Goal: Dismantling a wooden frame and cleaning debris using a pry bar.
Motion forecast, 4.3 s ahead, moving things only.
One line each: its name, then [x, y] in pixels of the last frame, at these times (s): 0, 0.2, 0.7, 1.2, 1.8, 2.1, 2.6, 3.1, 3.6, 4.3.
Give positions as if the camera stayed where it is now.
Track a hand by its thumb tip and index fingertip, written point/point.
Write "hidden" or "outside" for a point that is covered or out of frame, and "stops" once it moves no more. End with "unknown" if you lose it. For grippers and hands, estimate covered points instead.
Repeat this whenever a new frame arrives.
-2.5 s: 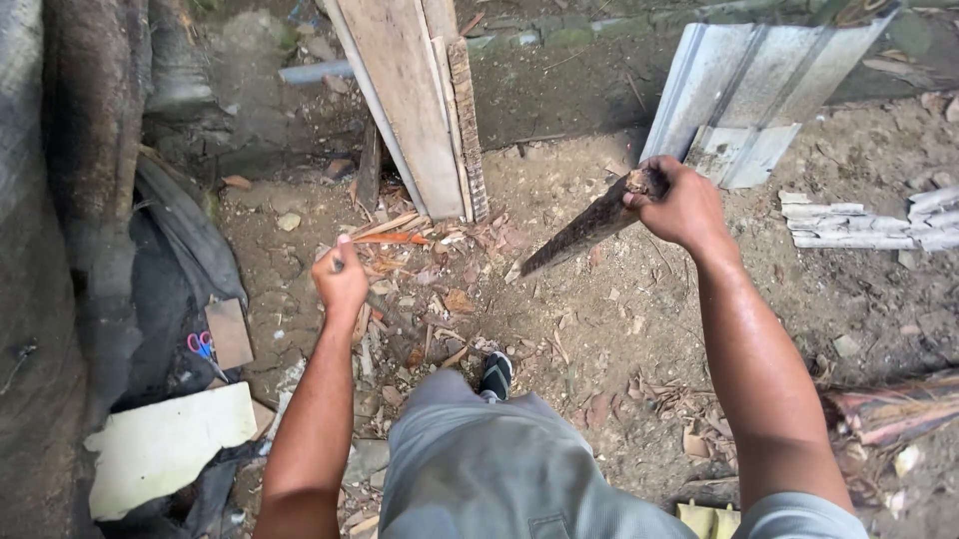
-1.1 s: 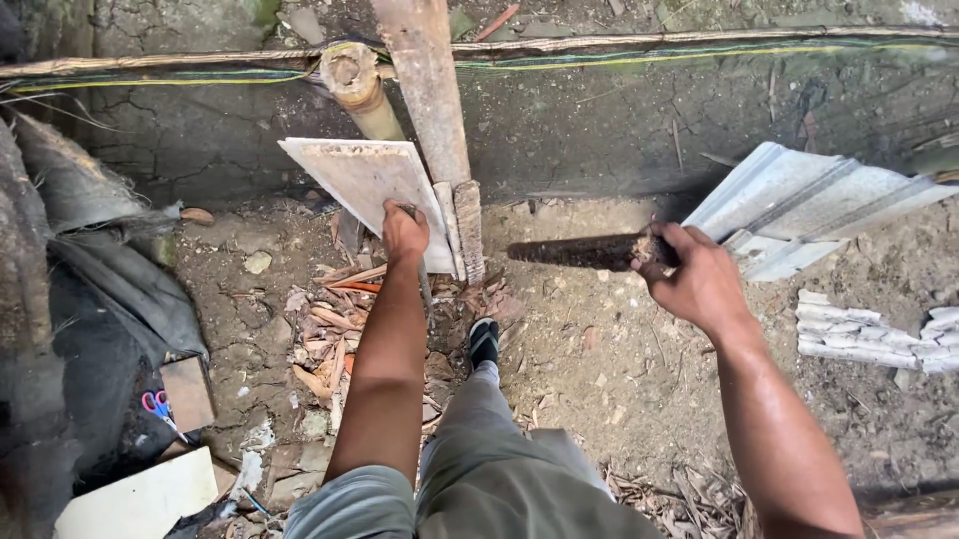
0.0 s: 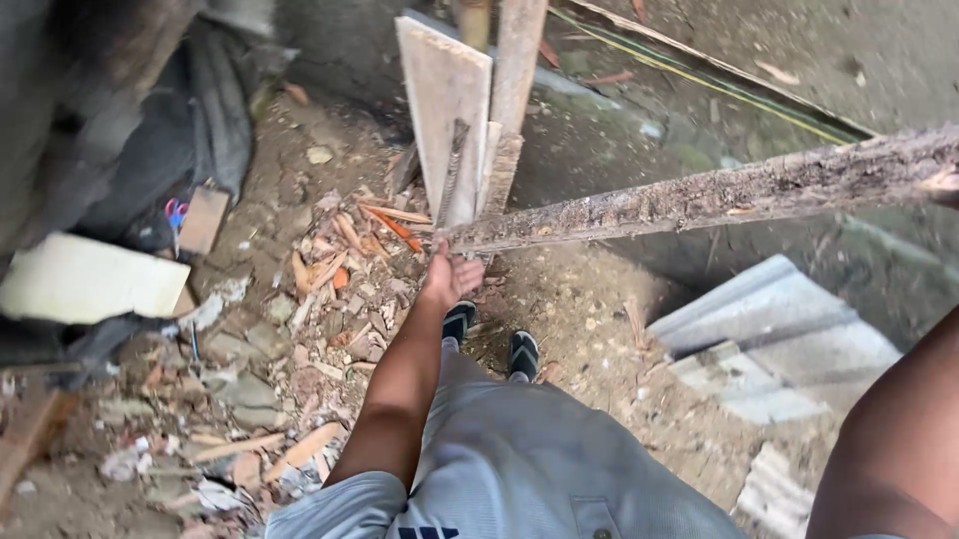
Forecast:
rough dark wooden beam: [697, 201] [632, 175] [439, 259] [359, 274] [363, 314] [384, 333] [427, 348] [429, 335] [435, 333] [440, 346]
left hand: [444, 240]/[470, 255] [393, 229]/[404, 228] [379, 248]/[354, 253] [388, 284]/[338, 292] [397, 313]/[329, 304] [410, 335]/[360, 327] [450, 356]/[417, 349] [454, 339]/[430, 329] [459, 348]/[439, 333] [462, 361]/[440, 340]

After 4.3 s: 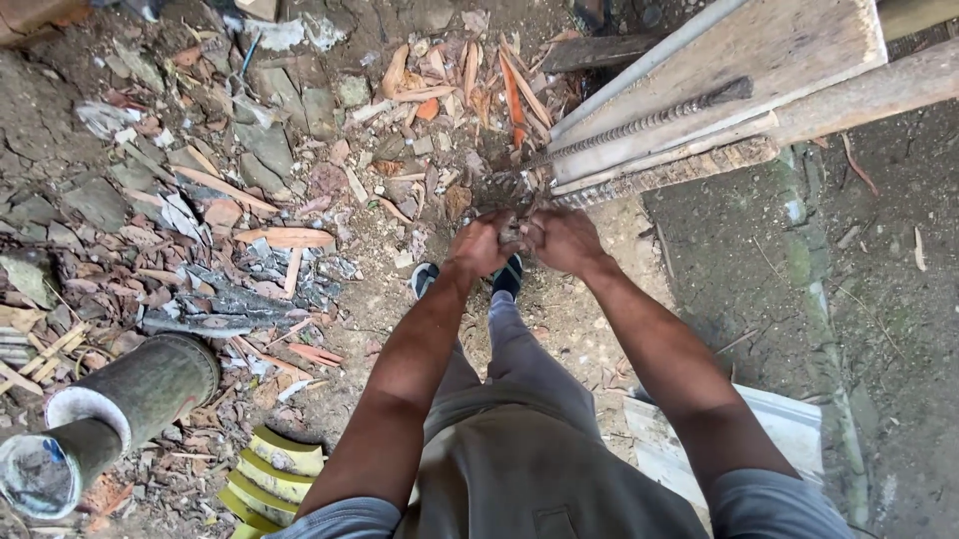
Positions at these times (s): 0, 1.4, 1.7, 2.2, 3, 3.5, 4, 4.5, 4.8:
rough dark wooden beam: [512, 217] [454, 97] outside outside [330, 261] [267, 497] outside outside outside
left hand: [520, 247]/[509, 209] [435, 101]/[393, 44] outside outside [309, 233]/[245, 266] [242, 492]/[211, 529] outside outside outside
right hand: [525, 227]/[528, 218] [505, 137]/[499, 113] outside outside [319, 162]/[312, 157] [235, 383]/[226, 375] [153, 476]/[145, 463] [44, 522]/[46, 513] outside

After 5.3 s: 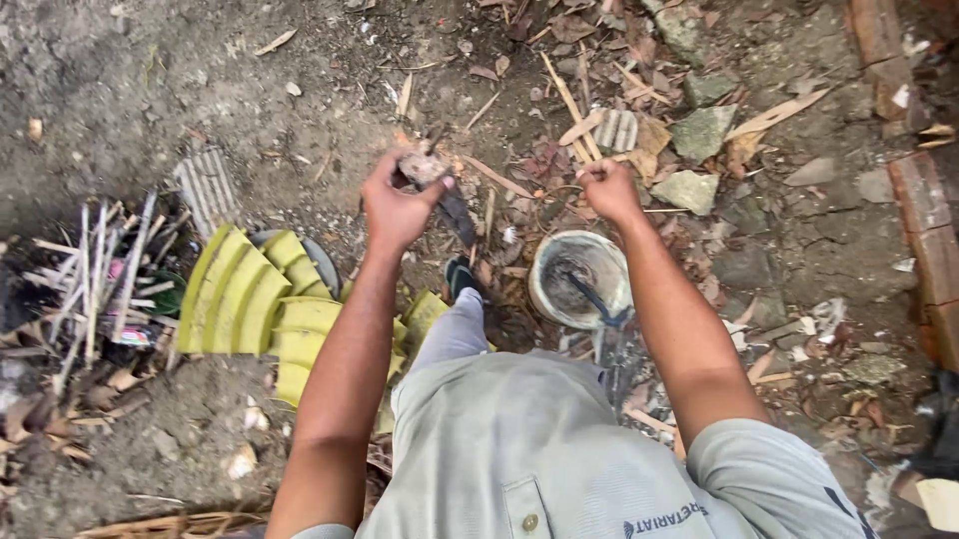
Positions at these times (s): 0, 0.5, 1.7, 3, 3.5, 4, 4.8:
rough dark wooden beam: [445, 198] [411, 21] outside [653, 36] [655, 43] [647, 49] [645, 63]
blue pry bar: [595, 299] [595, 299] [595, 299] [595, 299] [543, 236] [586, 151] [584, 126]
left hand: [445, 180]/[417, 154] [425, 17]/outside outside [641, 26]/[671, 35] [642, 57]/[670, 52] [633, 47]/[663, 60] [628, 50]/[658, 54]
right hand: [577, 177]/[579, 176] [528, 42]/[530, 43] outside [546, 204]/[545, 208] [562, 225]/[549, 234] [595, 137]/[606, 148] [617, 91]/[600, 106]

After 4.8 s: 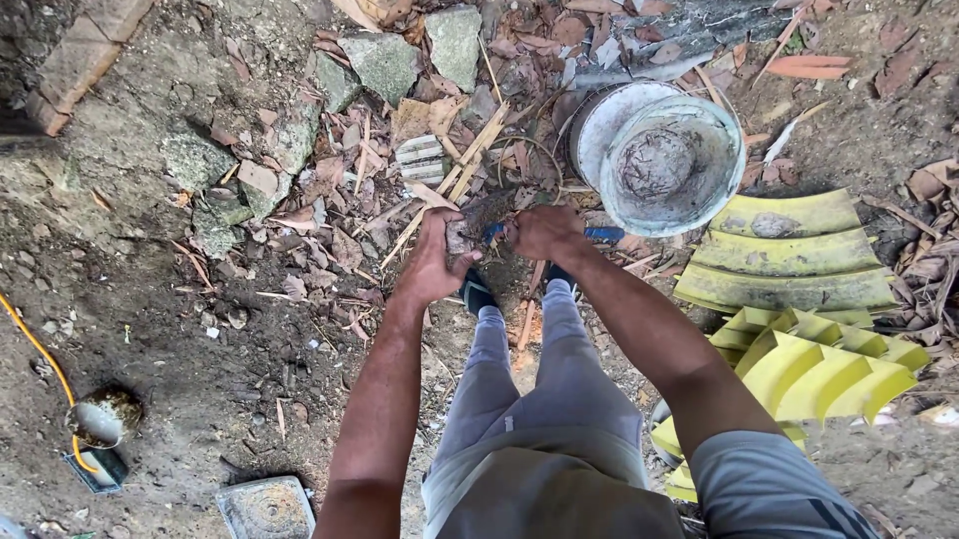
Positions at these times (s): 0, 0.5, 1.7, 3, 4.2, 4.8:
rough dark wooden beam: [479, 222] [482, 220] [478, 218] [472, 222] [455, 225] [450, 227]
blue pry bar: [551, 232] [560, 236] [548, 232] [555, 227] [526, 216] [525, 221]
left hand: [478, 254]/[458, 211] [472, 253]/[447, 211] [480, 255]/[450, 213] [456, 265]/[431, 226] [442, 268]/[410, 228] [434, 268]/[402, 230]
right hand: [510, 227]/[528, 232] [495, 236]/[524, 249] [505, 235]/[528, 236] [519, 228]/[533, 226] [497, 212]/[519, 227] [493, 223]/[517, 233]

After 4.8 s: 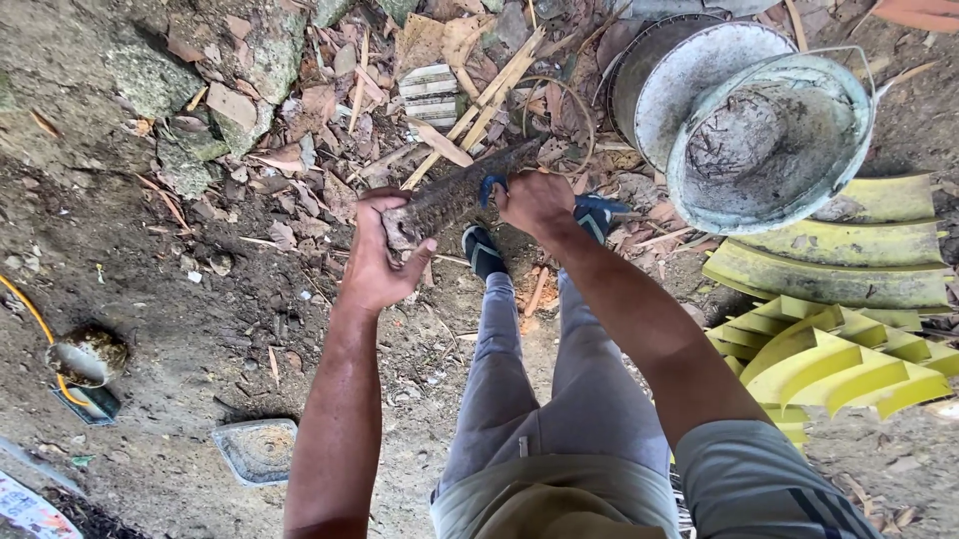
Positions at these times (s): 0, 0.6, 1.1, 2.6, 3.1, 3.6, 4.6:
rough dark wooden beam: [453, 193] [441, 208] [444, 200] [461, 200] [475, 196] [481, 204] [481, 206]
blue pry bar: [548, 196] [548, 194] [537, 206] [627, 266] [757, 277] [727, 215] [697, 184]
left hand: [431, 240]/[395, 194] [398, 258]/[376, 214] [405, 250]/[378, 207] [424, 236]/[397, 186] [440, 234]/[410, 178] [450, 239]/[420, 181] [443, 240]/[413, 193]
right hand: [496, 184]/[521, 196] [495, 203]/[505, 195] [499, 191]/[516, 209] [596, 235]/[599, 240] [727, 216]/[739, 242] [720, 197]/[730, 212] [679, 185]/[723, 173]

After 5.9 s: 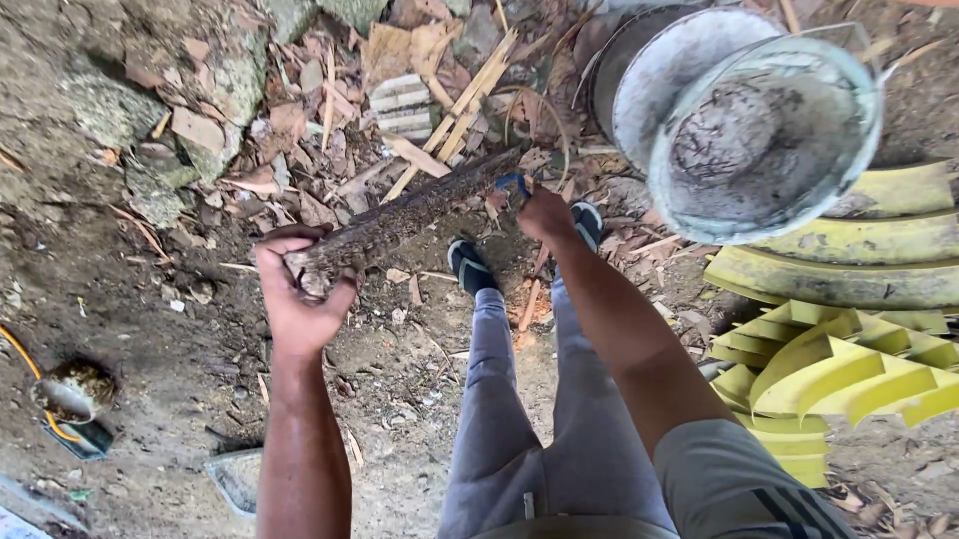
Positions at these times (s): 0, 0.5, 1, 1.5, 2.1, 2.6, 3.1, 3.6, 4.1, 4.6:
rough dark wooden beam: [397, 219] [400, 228] [393, 231] [383, 228] [360, 236] [366, 213] [392, 206] [411, 206] [395, 203] [393, 206]
blue pry bar: [530, 199] [521, 201] [524, 198] [520, 201] [519, 196] [527, 192] [670, 204] [686, 155] [710, 152] [709, 185]
left hand: [346, 272]/[309, 240] [355, 283]/[320, 258] [348, 288]/[314, 263] [339, 284]/[303, 261] [309, 280]/[271, 265] [320, 265]/[283, 237] [343, 238]/[305, 207] [346, 237]/[313, 203] [328, 238]/[294, 213] [327, 239]/[291, 210]
right hand: [526, 209]/[536, 197] [515, 214]/[522, 203] [518, 209]/[518, 189] [502, 211]/[507, 201] [488, 200]/[499, 196] [493, 194]/[499, 192] [660, 204]/[654, 230] [677, 143]/[684, 160] [695, 162]/[721, 163] [706, 151]/[695, 163]

